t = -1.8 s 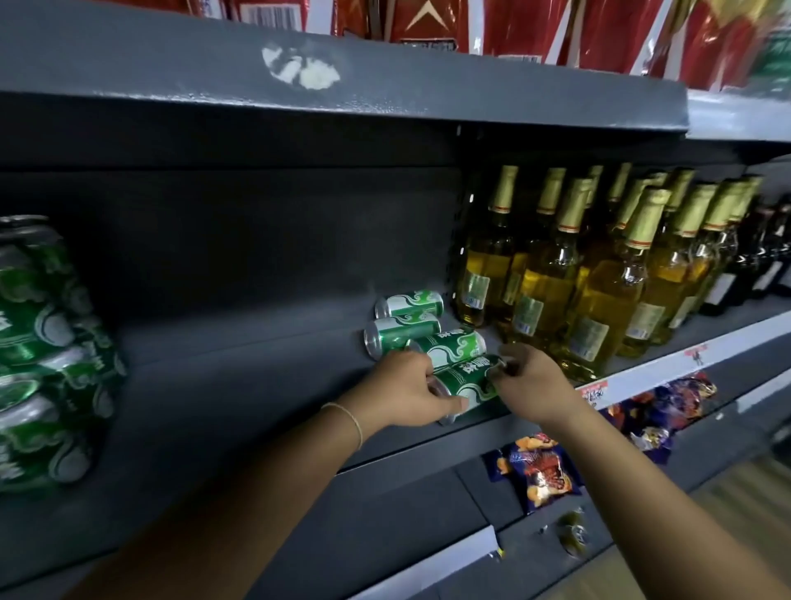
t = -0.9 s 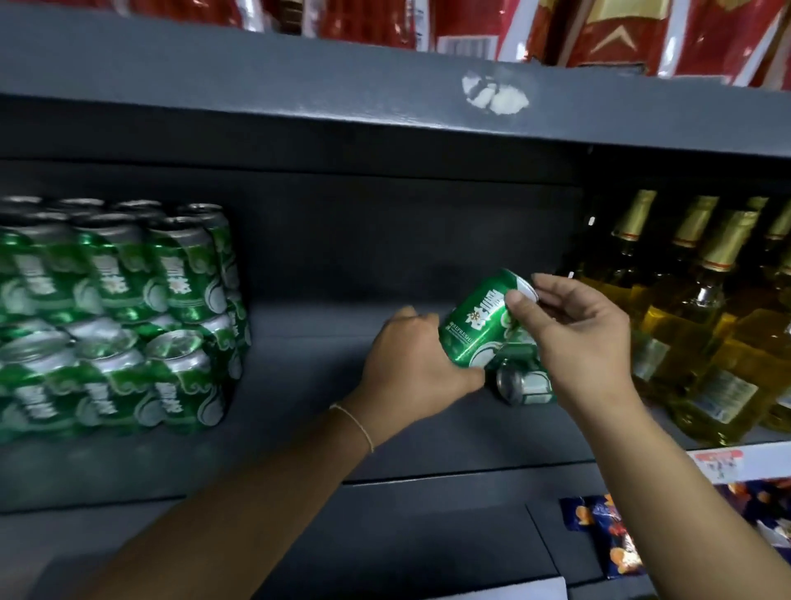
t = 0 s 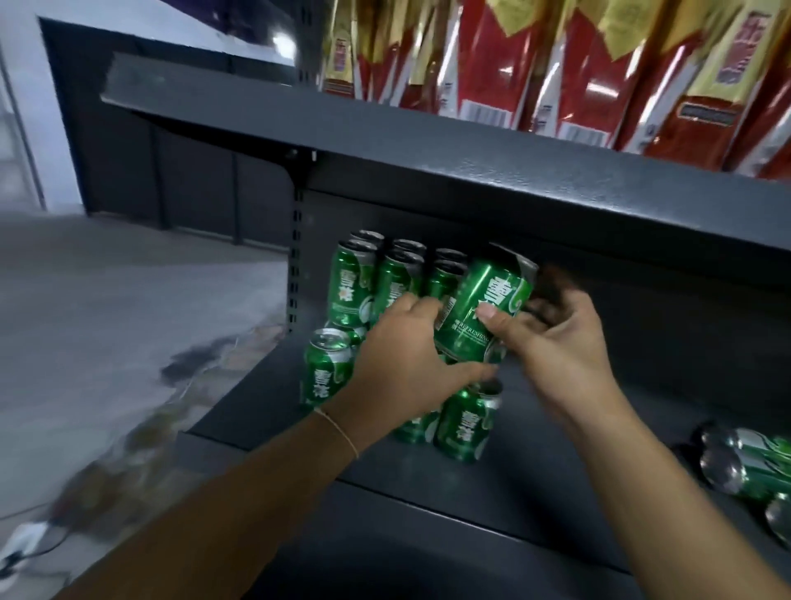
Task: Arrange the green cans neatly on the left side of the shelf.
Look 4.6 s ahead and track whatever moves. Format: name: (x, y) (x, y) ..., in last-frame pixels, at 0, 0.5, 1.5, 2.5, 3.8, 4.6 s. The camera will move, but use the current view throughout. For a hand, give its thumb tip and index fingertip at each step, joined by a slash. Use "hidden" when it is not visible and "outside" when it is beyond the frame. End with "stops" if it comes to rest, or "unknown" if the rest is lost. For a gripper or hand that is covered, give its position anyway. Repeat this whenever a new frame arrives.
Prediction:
green beer can: (487, 304) (355, 283) (336, 299) stops
green beer can: (781, 517) (781, 517) (781, 517) (781, 517) outside (671, 408)
left hand: (499, 371)/(448, 313) (348, 334)/(338, 288) (330, 346)/(325, 307) (578, 357)/(599, 324) outside (685, 402)/(676, 395)
right hand: (482, 315)/(514, 278) (344, 290)/(390, 243) (322, 313)/(362, 265) (633, 360)/(632, 345) outside (755, 398)/(684, 383)

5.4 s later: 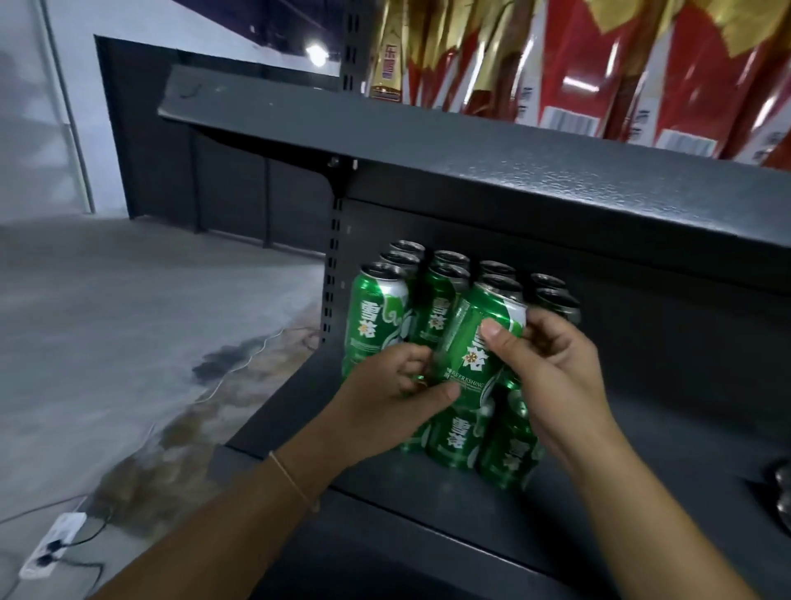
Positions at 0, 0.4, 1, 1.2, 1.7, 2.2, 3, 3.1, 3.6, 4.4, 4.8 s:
green beer can: (480, 340) (442, 325) (432, 330) stops
green beer can: outside outside outside outside outside outside outside outside (790, 495) (688, 423) (596, 382)
left hand: (456, 385)/(441, 348) (404, 387)/(397, 371) (413, 399)/(394, 410) (414, 399)/(395, 411) (468, 377)/(460, 370) (674, 421)/(669, 376) outside (787, 493)/(783, 472) outside (696, 396)/(753, 431) (633, 449)/(605, 405)
right hand: (482, 323)/(500, 308) (447, 313)/(474, 289) (434, 318)/(467, 281) (435, 321)/(472, 283) (483, 318)/(511, 289) (754, 407)/(763, 389) outside outside outside outside/(742, 379) (669, 363)/(624, 325)

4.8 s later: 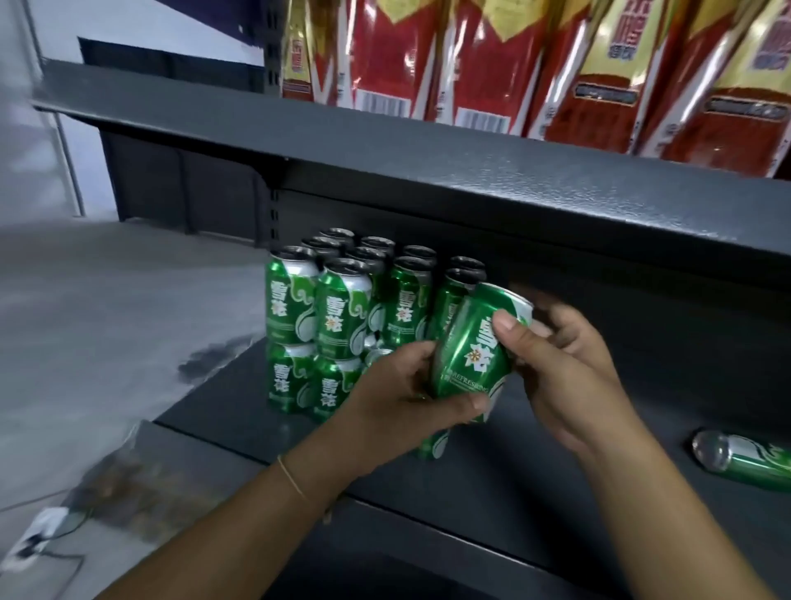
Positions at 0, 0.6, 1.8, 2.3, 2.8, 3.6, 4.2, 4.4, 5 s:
green beer can: (480, 349) (407, 325) (396, 322) stops
green beer can: (744, 459) (744, 459) (744, 459) (744, 459) (746, 457) (748, 455) (714, 435) (694, 414) (621, 377)
left hand: (483, 401)/(471, 366) (386, 386)/(377, 348) (373, 381)/(372, 352) (437, 374)/(444, 361) (629, 416)/(638, 386) (711, 450)/(714, 427) (697, 413)/(697, 437) (689, 398)/(711, 427) (624, 390)/(612, 368)
right hand: (497, 320)/(498, 294) (389, 330)/(425, 287) (379, 325)/(413, 293) (475, 322)/(492, 301) (717, 403)/(743, 390) (716, 447)/(782, 454) (710, 458)/(754, 403) (702, 459)/(752, 374) (650, 364)/(632, 367)

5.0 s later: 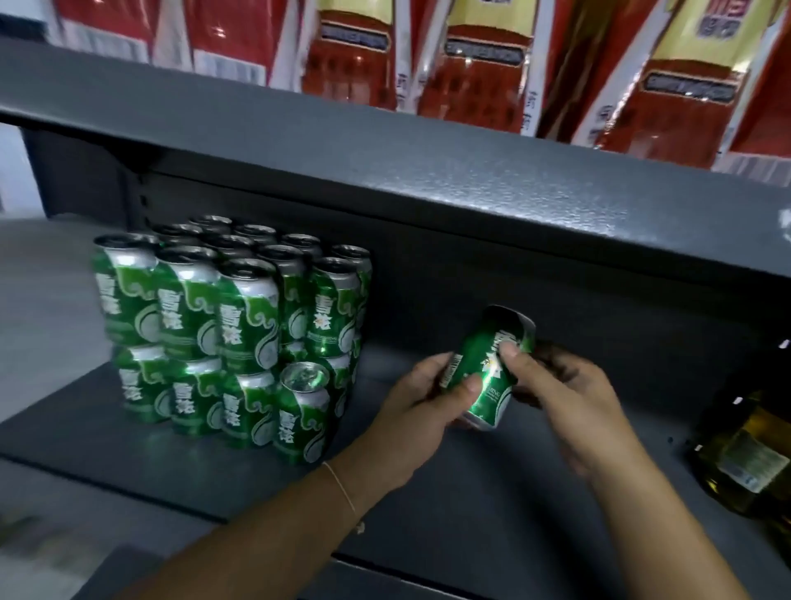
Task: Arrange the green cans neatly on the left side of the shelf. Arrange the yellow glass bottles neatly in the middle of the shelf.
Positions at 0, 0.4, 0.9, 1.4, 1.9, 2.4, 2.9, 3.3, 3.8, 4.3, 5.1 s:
green beer can: (489, 367) (368, 347) (306, 323) (311, 329) stops
yellow glass bottle: outside outside outside outside outside outside outside outside outside outside (663, 442)
left hand: (478, 381)/(478, 358) (370, 375)/(369, 330) (266, 397)/(279, 406) (265, 401)/(279, 404) (271, 401)/(280, 410) (316, 417)/(326, 417) (569, 430)/(577, 393) outside outside outside (731, 526)/(669, 434)
right hand: (503, 352)/(496, 356) (375, 349)/(394, 319) (303, 336)/(340, 302) (300, 343)/(349, 303) (298, 346)/(334, 308) (344, 356)/(385, 321) (637, 402)/(652, 377) outside outside outside (684, 393)/(717, 396)

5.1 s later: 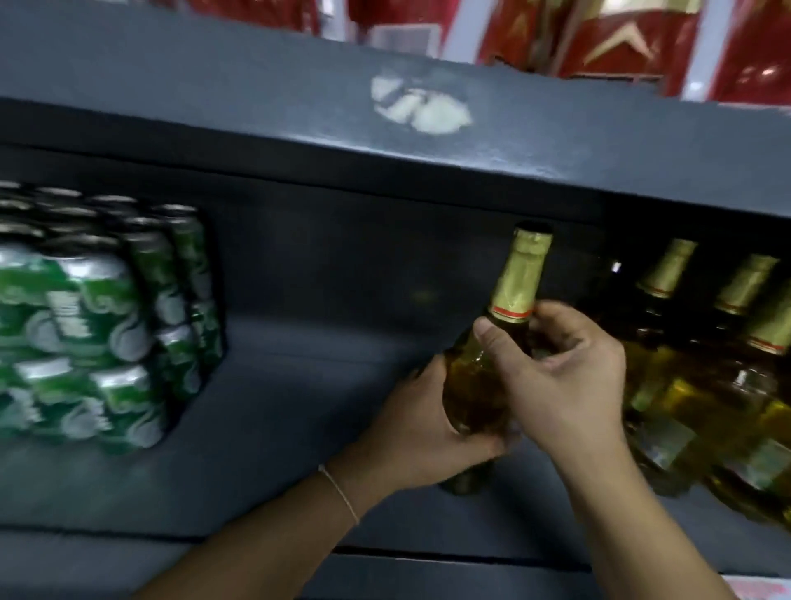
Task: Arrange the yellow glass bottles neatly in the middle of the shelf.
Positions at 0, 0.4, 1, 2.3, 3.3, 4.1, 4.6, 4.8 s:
yellow glass bottle: (487, 371) (336, 340) (292, 312) (317, 303) (323, 298) (310, 289) stops
left hand: (524, 439)/(488, 363) (358, 391)/(332, 333) (300, 346)/(279, 323) (313, 361)/(304, 327) (304, 358)/(303, 326) (481, 336)/(483, 320) (646, 401)/(650, 373) (644, 414)/(646, 386)
right hand: (479, 321)/(501, 319) (307, 290)/(326, 285) (266, 259)/(285, 261) (307, 262)/(315, 257) (316, 356)/(325, 326) (604, 279)/(611, 270) (759, 334)/(784, 332) (743, 337)/(761, 335)

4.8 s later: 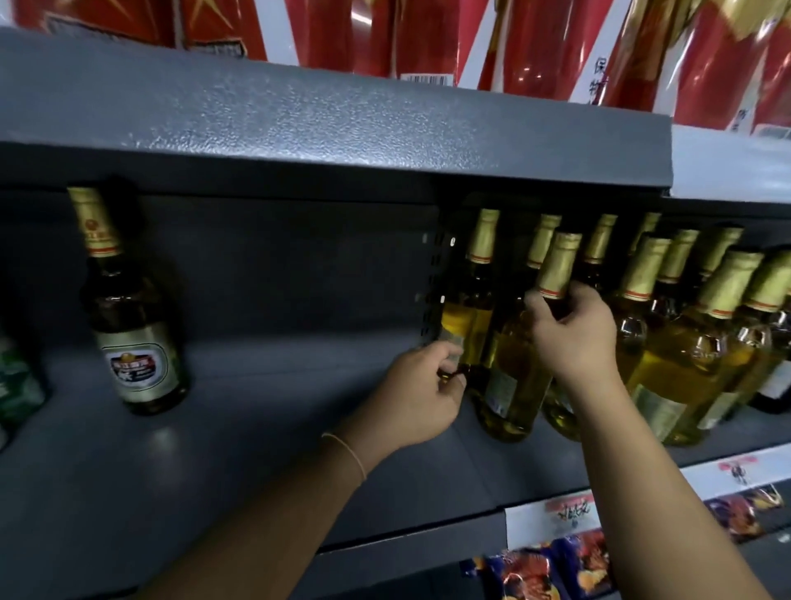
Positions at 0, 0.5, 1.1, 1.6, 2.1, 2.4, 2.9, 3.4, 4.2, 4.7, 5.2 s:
yellow glass bottle: (525, 349) (359, 348) (72, 372) (46, 374) (86, 366) (78, 363) (111, 354) (110, 350) stops
left hand: (461, 371)/(465, 345) (324, 372)/(345, 327) (82, 396)/(109, 354) (84, 440)/(85, 372) (121, 447)/(111, 381) (123, 460)/(116, 399) (124, 453)/(118, 394) (129, 450)/(121, 394) (126, 448)/(119, 392) (99, 448)/(81, 442) (371, 360)/(382, 319)
right hand: (530, 287)/(550, 282) (364, 270)/(373, 293) (83, 280)/(112, 293) (29, 284)/(63, 301) (57, 343)/(87, 301) (4, 347)/(127, 296) (121, 403)/(141, 350) (127, 401)/(135, 349) (118, 402)/(114, 353) (170, 377)/(176, 348) (450, 311)/(453, 298)

